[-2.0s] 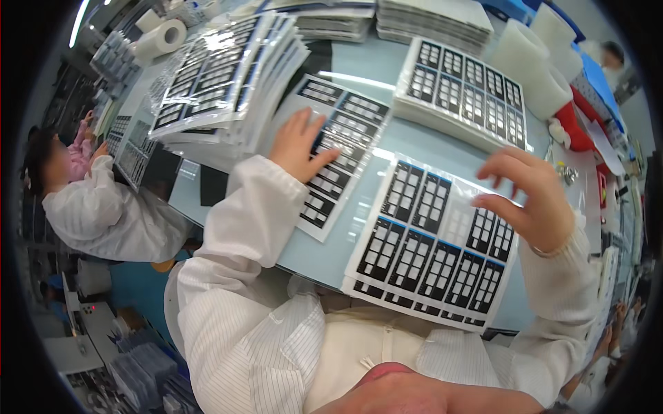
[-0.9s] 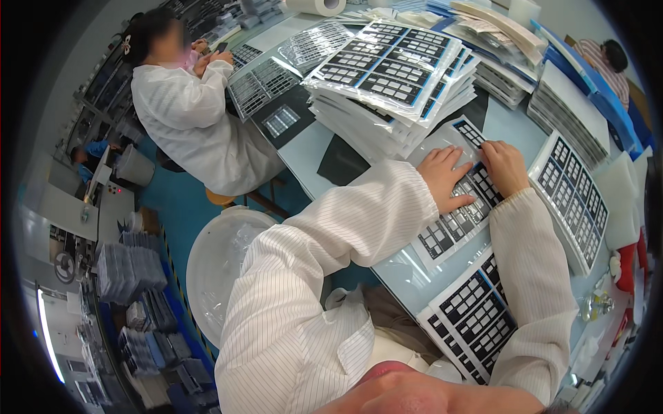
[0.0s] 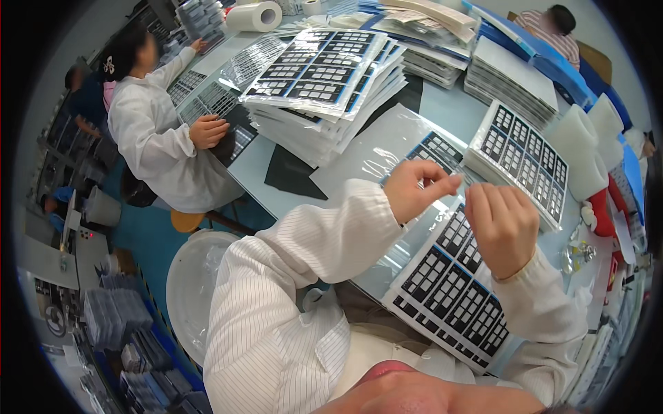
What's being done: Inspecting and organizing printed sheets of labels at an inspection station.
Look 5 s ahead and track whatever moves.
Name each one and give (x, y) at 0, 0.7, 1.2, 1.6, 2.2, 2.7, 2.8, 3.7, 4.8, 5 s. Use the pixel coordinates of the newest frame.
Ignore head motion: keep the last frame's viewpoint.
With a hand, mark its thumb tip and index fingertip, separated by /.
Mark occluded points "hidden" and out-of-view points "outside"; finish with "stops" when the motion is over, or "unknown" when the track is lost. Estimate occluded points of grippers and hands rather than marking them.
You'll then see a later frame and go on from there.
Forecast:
single black label with blue stripe: (463, 183) (510, 243) (505, 260) (505, 263) (502, 261) (501, 259) (501, 259) (502, 260) (513, 268) (516, 268)
left hand: (455, 180)/(448, 191) (485, 250)/(480, 250) (478, 268)/(471, 269) (473, 266)/(470, 261) (470, 253)/(483, 245) (468, 256)/(483, 247) (468, 256)/(482, 249) (467, 268)/(483, 264) (466, 209)/(474, 205) (459, 195)/(463, 189)
right hand: (477, 195)/(482, 197) (499, 278)/(513, 268) (485, 295)/(502, 281) (484, 295)/(498, 283) (484, 288)/(496, 278) (484, 285)/(495, 277) (484, 286)/(495, 277) (488, 288)/(499, 277) (527, 310)/(524, 307) (531, 311)/(527, 304)

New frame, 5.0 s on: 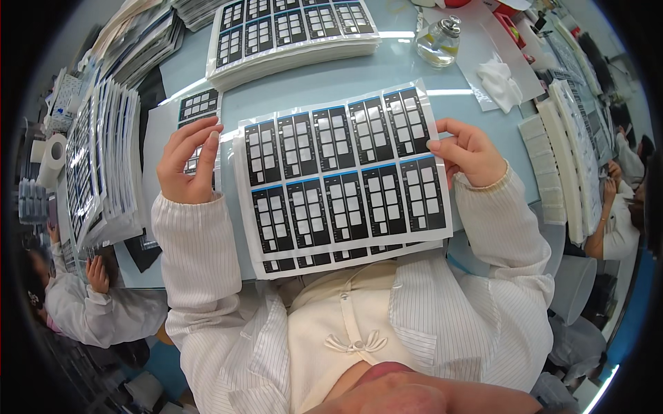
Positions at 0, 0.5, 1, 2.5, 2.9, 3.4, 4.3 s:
single black label with blue stripe: (333, 139) (275, 40) outside outside outside outside hidden
white sheet of black labels: (339, 174) (308, 71) (285, 14) stops
white sheet of black labels: hidden (351, 189) (351, 189) (351, 189) (351, 189) (351, 185) (338, 185)
clear protective film: hidden (350, 191) (350, 191) (350, 191) (359, 180) (355, 179) (349, 187)
left hand: (215, 139)/(218, 128) (206, 139)/(209, 127) (233, 148)/(235, 134) (384, 131)/(391, 102) (386, 132)/(400, 108) (389, 133)/(395, 126) (329, 232)/(342, 221)
right hand: (434, 144)/(424, 140) (404, 19)/(389, 9) outside (408, 133)/(412, 106) (406, 127)/(406, 122) (397, 106)/(398, 114) (400, 101)/(399, 101)

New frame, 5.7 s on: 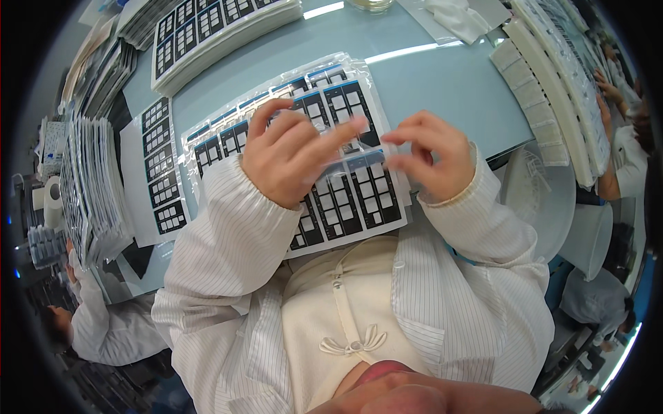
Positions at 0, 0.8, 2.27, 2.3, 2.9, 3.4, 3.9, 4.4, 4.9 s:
white sheet of black labels: (316, 174) (296, 170) (316, 143) (317, 142) (305, 150) (314, 147) (323, 143) (331, 135) (328, 114)
clear protective film: (331, 171) (310, 177) (289, 168) (290, 168) (281, 175) (282, 187) (273, 222) (247, 286) (233, 334)
left hand: (330, 152)/(346, 119) (295, 197)/(312, 189) (227, 188)/(253, 182) (228, 190)/(253, 184) (236, 192)/(249, 179) (241, 240)/(253, 229) (230, 276)/(236, 267) (205, 323)/(211, 313) (215, 367)/(219, 365)
right hand: (395, 162)/(391, 141) (386, 165)/(377, 136) (390, 65)/(395, 59) (386, 59)/(391, 56) (378, 53)/(379, 66) (363, 46)/(367, 50) (368, 44)/(371, 47) (369, 39)/(372, 44) (388, 30)/(386, 30)

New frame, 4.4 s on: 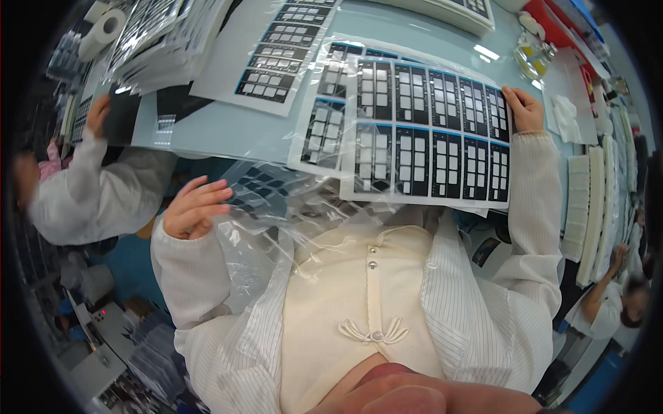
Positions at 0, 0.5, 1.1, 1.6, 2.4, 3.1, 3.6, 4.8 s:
white sheet of black labels: (437, 131) (435, 115) (448, 122) (431, 139) (432, 144) (438, 122) (441, 119) (442, 118)
clear protective film: (295, 202) (199, 252) (210, 265) hidden hidden hidden hidden hidden
left hand: (208, 215)/(223, 208) (157, 274)/(161, 275) (158, 249)/(157, 245) (312, 197)/(306, 94) (325, 79)/(318, 88) (340, 97)/(323, 101) (331, 98)/(315, 101) (319, 102)/(315, 103)
right hand: (504, 88)/(500, 92) (513, 91)/(509, 91) (514, 94)/(509, 96) (514, 114)/(505, 115) (517, 132)/(508, 131) (513, 140)/(512, 152) (522, 146)/(521, 158) (524, 146)/(523, 155)

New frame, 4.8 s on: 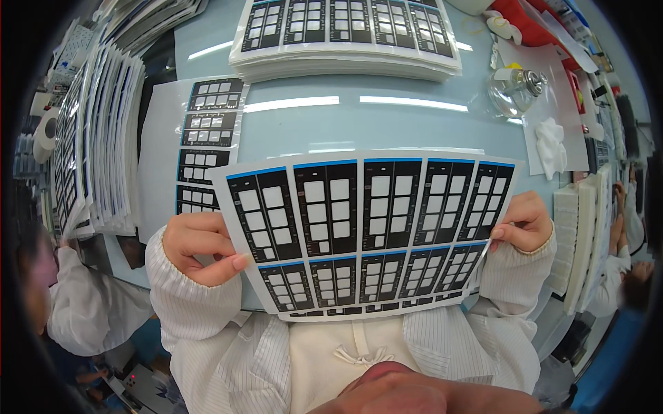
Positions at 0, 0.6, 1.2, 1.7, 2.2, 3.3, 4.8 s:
left hand: (241, 263)/(239, 258) (243, 262)/(241, 259) (241, 261)/(237, 258) (237, 261)/(235, 258) (235, 263)/(234, 260) (236, 260)/(230, 256) (234, 240)/(226, 246)

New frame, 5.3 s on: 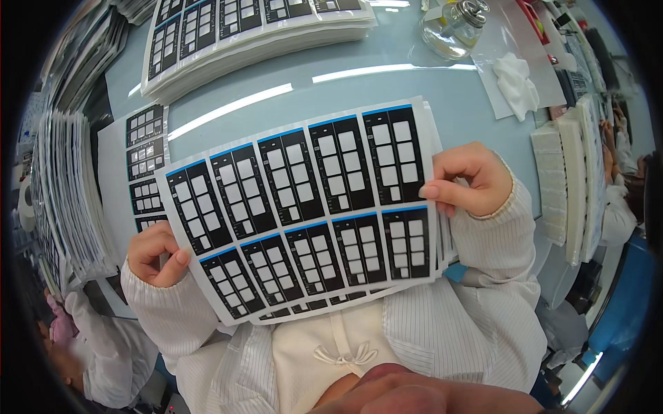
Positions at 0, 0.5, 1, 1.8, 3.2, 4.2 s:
left hand: (186, 254)/(180, 259) (192, 257)/(183, 260) (193, 257)/(184, 262) (196, 265)/(190, 265) stops
right hand: (429, 192)/(438, 199) (417, 180)/(404, 138) (416, 151)/(413, 171) (430, 166)/(434, 184) (451, 165)/(459, 186) (459, 159)/(462, 179)

